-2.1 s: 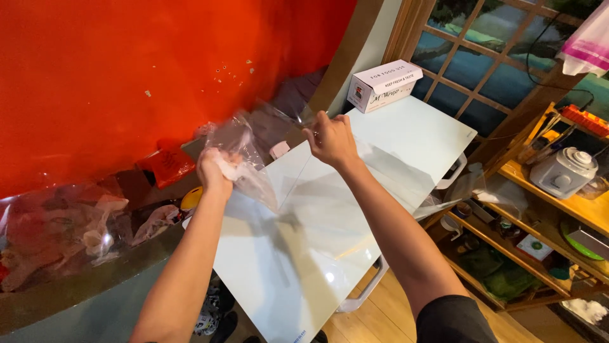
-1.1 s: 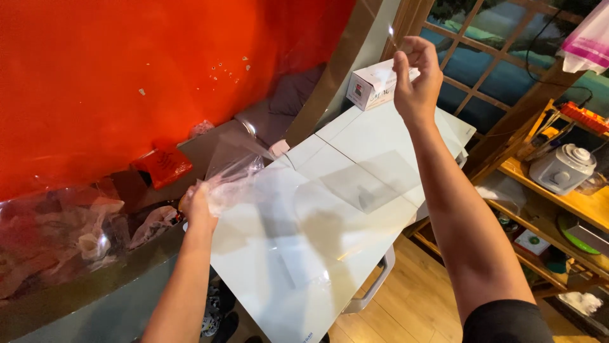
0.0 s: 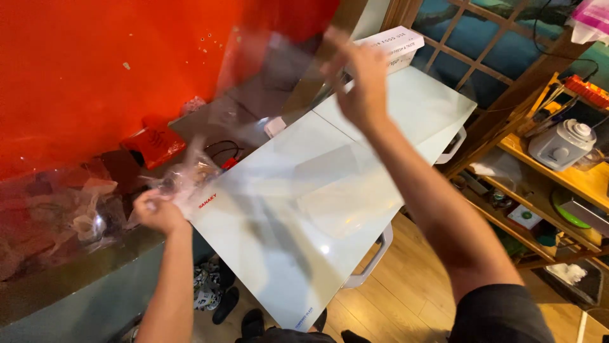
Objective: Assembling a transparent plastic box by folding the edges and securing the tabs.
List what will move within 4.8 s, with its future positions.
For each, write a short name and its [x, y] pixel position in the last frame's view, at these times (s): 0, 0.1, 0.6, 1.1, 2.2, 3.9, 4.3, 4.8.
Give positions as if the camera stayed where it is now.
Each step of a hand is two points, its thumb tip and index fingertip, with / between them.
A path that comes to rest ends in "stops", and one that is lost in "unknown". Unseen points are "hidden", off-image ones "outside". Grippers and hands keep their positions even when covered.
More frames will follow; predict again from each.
transparent plastic box sheet: [300, 157] [307, 163] [318, 178] [326, 197] [326, 197] [326, 197] [340, 226] [339, 207]
crumpled thin plastic film: [183, 184] [149, 179] [164, 111] [318, 119] hidden hidden hidden hidden
left hand: [160, 198]/[155, 193] [135, 201]/[130, 196] [143, 136]/[138, 124] [322, 129]/[315, 104] [388, 168]/[402, 135] [288, 161]/[281, 156] [342, 163]/[336, 152] [337, 166]/[332, 160]
right hand: [331, 70]/[329, 35] [303, 109]/[301, 80] [270, 183]/[271, 161] [335, 140]/[325, 121] [396, 155]/[369, 159] [515, 227]/[513, 227] [430, 155]/[452, 134] [418, 168]/[411, 165]

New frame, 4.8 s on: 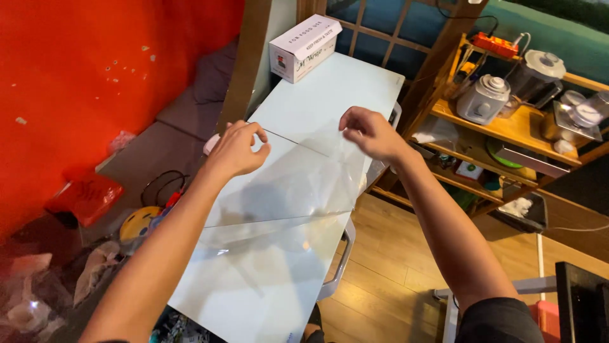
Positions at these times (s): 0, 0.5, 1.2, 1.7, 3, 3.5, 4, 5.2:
transparent plastic box sheet: [281, 191] [260, 200] [260, 199] [263, 193] [268, 201] [256, 145] [249, 158] [246, 175]
left hand: [268, 148]/[262, 142] [284, 156]/[279, 156] [286, 154]/[285, 151] [291, 155]/[286, 149] [288, 136]/[295, 138] [222, 56]/[225, 47] [233, 158]/[227, 147] [203, 192]/[205, 191]
right hand: [348, 132]/[342, 130] [295, 157]/[295, 149] [293, 152]/[294, 144] [301, 149]/[299, 142] [297, 142]/[294, 110] [246, 57]/[250, 55] [224, 155]/[235, 154] [203, 188]/[221, 188]

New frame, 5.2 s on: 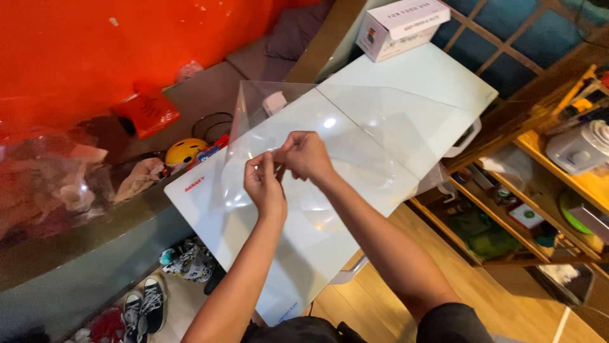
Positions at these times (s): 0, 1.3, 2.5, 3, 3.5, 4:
transparent plastic box sheet: [309, 152] [301, 157] [292, 156] [286, 156] stops
left hand: [268, 156]/[269, 155] [298, 162]/[298, 156] [327, 161]/[334, 157] [323, 168]/[325, 151] [321, 168]/[327, 159] [314, 166]/[325, 155]
right hand: [271, 152]/[288, 157] [393, 154]/[398, 144] [339, 172]/[341, 164] [334, 174]/[328, 161] [325, 184]/[326, 162] [328, 171]/[343, 154]

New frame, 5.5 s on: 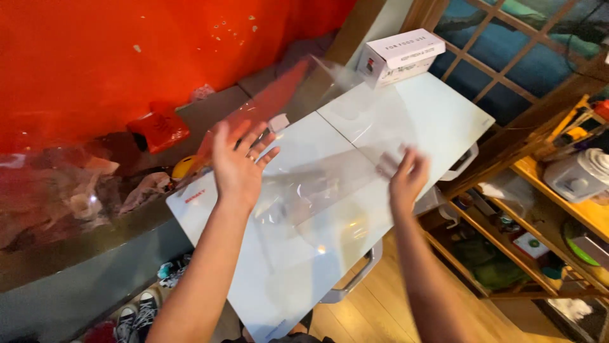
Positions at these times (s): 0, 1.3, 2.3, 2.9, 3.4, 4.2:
transparent plastic box sheet: [295, 152] [283, 175] [277, 172] [280, 167] stops
left hand: [205, 129]/[245, 121] [323, 177]/[332, 172] [327, 175]/[329, 171] [331, 178]/[335, 169] [329, 181]/[331, 172] [332, 182]/[337, 172]
right hand: [410, 151]/[407, 150] [340, 181]/[340, 171] [343, 176]/[342, 170] [341, 179]/[341, 174] [336, 181]/[336, 176] [339, 184]/[340, 175]

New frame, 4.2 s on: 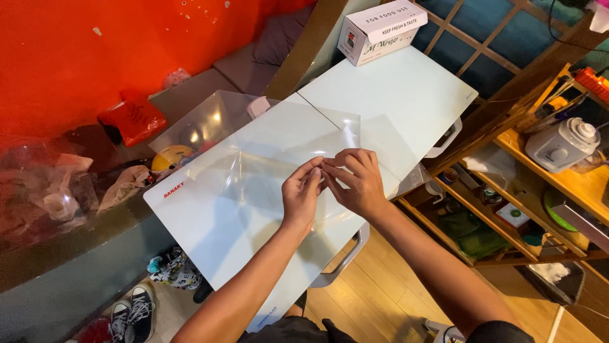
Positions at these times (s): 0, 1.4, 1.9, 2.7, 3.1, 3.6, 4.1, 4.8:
transparent plastic box sheet: [265, 159] [267, 157] [266, 157] [272, 154] [293, 158] [299, 164] [315, 159] [313, 159]
left hand: [317, 170]/[322, 160] [310, 168]/[322, 160] [311, 170]/[320, 165] [316, 166]/[320, 162] [297, 177]/[300, 177] [203, 170]/[183, 167] [247, 172]/[246, 160] [272, 170]/[275, 163]
right hand: [324, 172]/[324, 163] [323, 179]/[324, 167] [327, 169]/[325, 162] [339, 173]/[340, 196] [362, 149]/[345, 143] [308, 168]/[309, 158] [276, 169]/[272, 158] [266, 166]/[262, 157]

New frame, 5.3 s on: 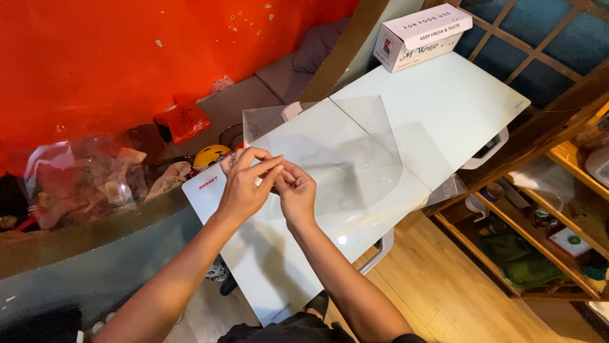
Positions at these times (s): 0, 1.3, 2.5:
transparent plastic box sheet: [321, 160] [318, 155] [304, 158]
left hand: [280, 169]/[282, 159] [274, 177]/[275, 164] [250, 169]/[215, 139]
right hand: [276, 169]/[274, 160] [276, 181]/[273, 181] [307, 176]/[308, 188]

